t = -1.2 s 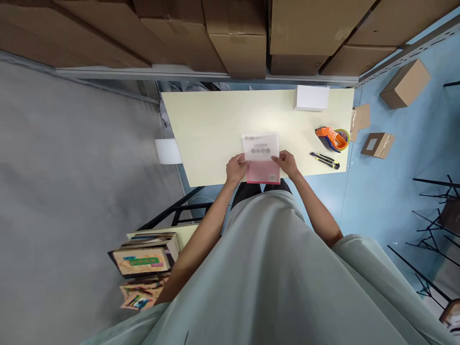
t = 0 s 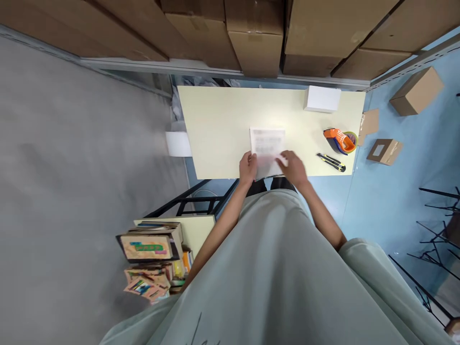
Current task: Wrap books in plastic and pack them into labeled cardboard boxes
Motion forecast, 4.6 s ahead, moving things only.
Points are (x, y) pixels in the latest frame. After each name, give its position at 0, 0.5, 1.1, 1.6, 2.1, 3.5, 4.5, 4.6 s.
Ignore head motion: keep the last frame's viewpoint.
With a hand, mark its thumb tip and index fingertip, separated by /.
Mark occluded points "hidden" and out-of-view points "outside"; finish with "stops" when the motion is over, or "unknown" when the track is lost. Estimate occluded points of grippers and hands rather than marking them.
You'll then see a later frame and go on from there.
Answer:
black and yellow utility knife: (332, 162) (325, 158) (280, 155) (243, 141) (239, 142) (246, 186) (316, 154) (316, 154)
left hand: (254, 155)/(257, 157) (248, 154)/(251, 152) (245, 150)/(248, 152) (243, 129)/(247, 147) (243, 128)/(247, 146) (244, 128)/(245, 144) (253, 161)/(252, 157) (253, 160)/(252, 157)
right hand: (279, 159)/(281, 157) (333, 165)/(329, 159) (281, 164)/(285, 158) (249, 149)/(253, 143) (246, 149)/(251, 145) (252, 194)/(255, 190) (295, 155)/(298, 150) (282, 155)/(286, 153)

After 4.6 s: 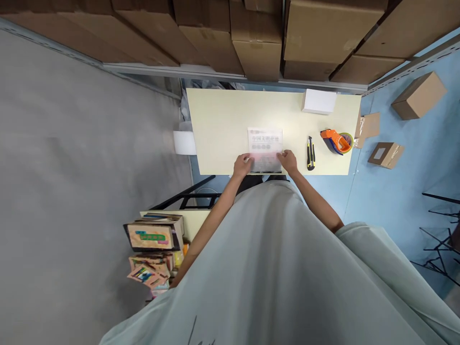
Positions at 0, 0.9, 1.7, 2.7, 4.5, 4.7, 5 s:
pink and white book in translucent wrap: (265, 150) (282, 156) (258, 137) (242, 154) (209, 118) (212, 118) (205, 117)
right hand: (279, 154)/(284, 152) (289, 158)/(292, 155) (272, 148)/(282, 135) (277, 141)/(263, 153) (220, 123)/(221, 119) unknown

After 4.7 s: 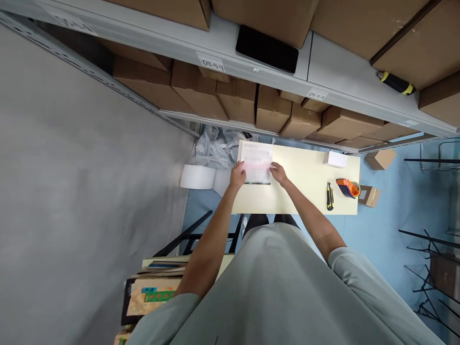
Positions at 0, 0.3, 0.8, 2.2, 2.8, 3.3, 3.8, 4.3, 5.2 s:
left hand: (247, 169)/(245, 160) (252, 178)/(250, 173) (248, 238)/(248, 232) outside outside outside outside outside outside

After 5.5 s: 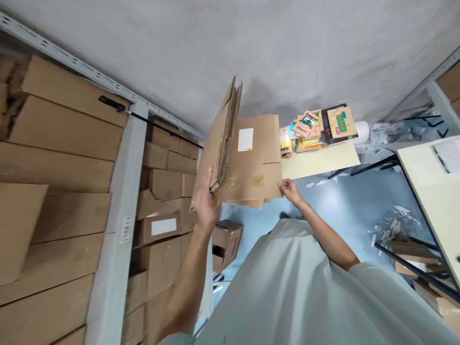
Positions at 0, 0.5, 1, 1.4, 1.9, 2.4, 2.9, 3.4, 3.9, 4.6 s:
bundle of flattened cardboard boxes: (219, 144) (223, 159) (233, 162) (237, 159) (229, 152) (225, 152) (237, 163) (234, 164) (199, 152) (189, 245)
left hand: (213, 186)/(208, 169) (233, 197)/(242, 182) (254, 200)/(264, 189) (258, 203)/(265, 188) (231, 194)/(235, 176) (228, 194)/(230, 175) (258, 204)/(268, 191) (256, 202)/(268, 189) (235, 209)/(242, 196) (226, 296)/(198, 306)
right hand: (276, 182)/(281, 184) (276, 183)/(278, 178) (275, 185)/(277, 176) (274, 189)/(276, 177) (271, 187)/(276, 176) (267, 182)/(271, 178) (271, 192)/(275, 187) (263, 165)/(265, 168) (226, 167)/(234, 161) (185, 280)/(196, 267)

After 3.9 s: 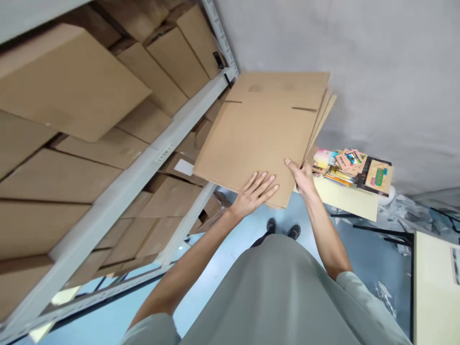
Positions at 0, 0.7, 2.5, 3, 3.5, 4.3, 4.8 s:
bundle of flattened cardboard boxes: (262, 134) (201, 198) (261, 186) (259, 189) (262, 208) stops
cardboard box with white label: (281, 168) (281, 168) (281, 168) (281, 168) (281, 168) (269, 160) (312, 165)
left hand: (263, 193)/(278, 187) (204, 261)/(185, 252) (252, 210)/(252, 204) (251, 215)/(253, 211) (231, 201)/(232, 204) (259, 186)/(271, 182) (294, 131)/(285, 140)
right hand: (285, 159)/(288, 157) (189, 224)/(201, 219) unknown

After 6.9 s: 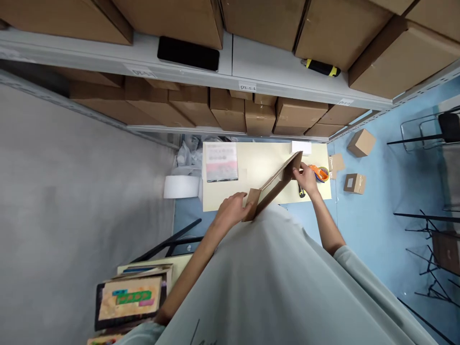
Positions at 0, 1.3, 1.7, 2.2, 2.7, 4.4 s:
left hand: (252, 202)/(250, 199) (264, 202)/(260, 190) (253, 191)/(245, 177) (255, 190)/(255, 178) (250, 184)/(240, 175) (255, 187)/(249, 178)
right hand: (291, 167)/(292, 167) (285, 166)/(285, 161) (298, 176)/(291, 177) (291, 185)/(289, 179) (287, 186)/(284, 179) (315, 175)/(319, 177)

